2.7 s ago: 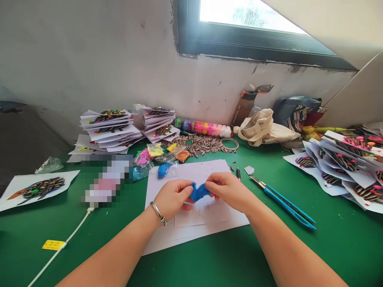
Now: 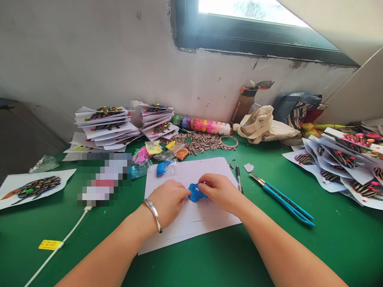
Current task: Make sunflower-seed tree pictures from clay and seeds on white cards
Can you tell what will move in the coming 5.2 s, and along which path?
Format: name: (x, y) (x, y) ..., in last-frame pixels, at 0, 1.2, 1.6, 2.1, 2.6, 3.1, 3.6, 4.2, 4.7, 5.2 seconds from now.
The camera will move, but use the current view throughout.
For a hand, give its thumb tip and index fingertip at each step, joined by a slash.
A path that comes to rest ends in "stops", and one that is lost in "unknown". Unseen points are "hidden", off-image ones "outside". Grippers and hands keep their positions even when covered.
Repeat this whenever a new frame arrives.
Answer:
left hand: (182, 195)/(192, 198) (181, 199)/(188, 203) stops
right hand: (200, 186)/(199, 190) (217, 179)/(214, 185) (226, 199)/(212, 192) (226, 197)/(212, 192) (224, 200)/(210, 198) (222, 204)/(208, 200) (222, 204)/(205, 200) (221, 201)/(205, 193) (214, 201)/(207, 192) (214, 199)/(209, 192)

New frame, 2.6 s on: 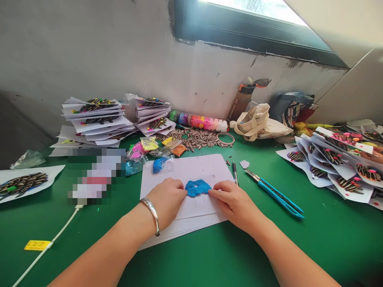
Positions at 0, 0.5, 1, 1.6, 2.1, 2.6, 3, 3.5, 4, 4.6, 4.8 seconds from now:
right hand: (220, 196)/(207, 194) (218, 199)/(204, 197) (218, 200)/(202, 196) (217, 197)/(202, 190) (210, 197)/(203, 188) (210, 195)/(206, 189) (213, 195)/(207, 190) (215, 193)/(208, 192) (217, 192)/(208, 187) (210, 196)/(204, 184) (207, 195)/(204, 185)

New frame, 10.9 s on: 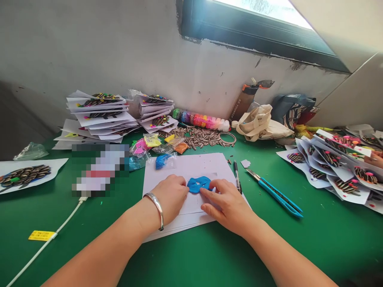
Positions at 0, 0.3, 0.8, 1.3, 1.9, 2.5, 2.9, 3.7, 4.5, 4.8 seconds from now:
right hand: (205, 206)/(200, 194) (208, 202)/(201, 190) (209, 200)/(202, 194) (210, 199)/(203, 192) (212, 200)/(204, 196) (207, 196)/(202, 187) (207, 196)/(201, 188) (205, 196)/(200, 187) (202, 187)/(198, 176) (197, 191)/(194, 183)

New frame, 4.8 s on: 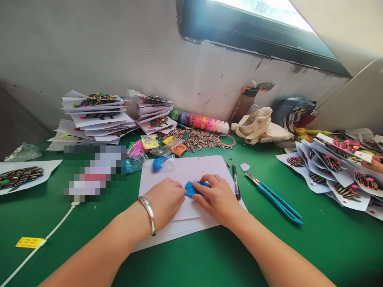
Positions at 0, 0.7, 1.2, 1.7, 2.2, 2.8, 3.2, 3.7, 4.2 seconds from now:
left hand: (183, 195)/(185, 200) (190, 195)/(190, 191) (189, 196)/(189, 193) (188, 195)/(188, 192) (190, 197)/(190, 188) stops
right hand: (195, 196)/(192, 187) (197, 195)/(194, 185) (193, 197)/(191, 183) (190, 199)/(190, 183) (196, 197)/(194, 185) (199, 193)/(196, 184) stops

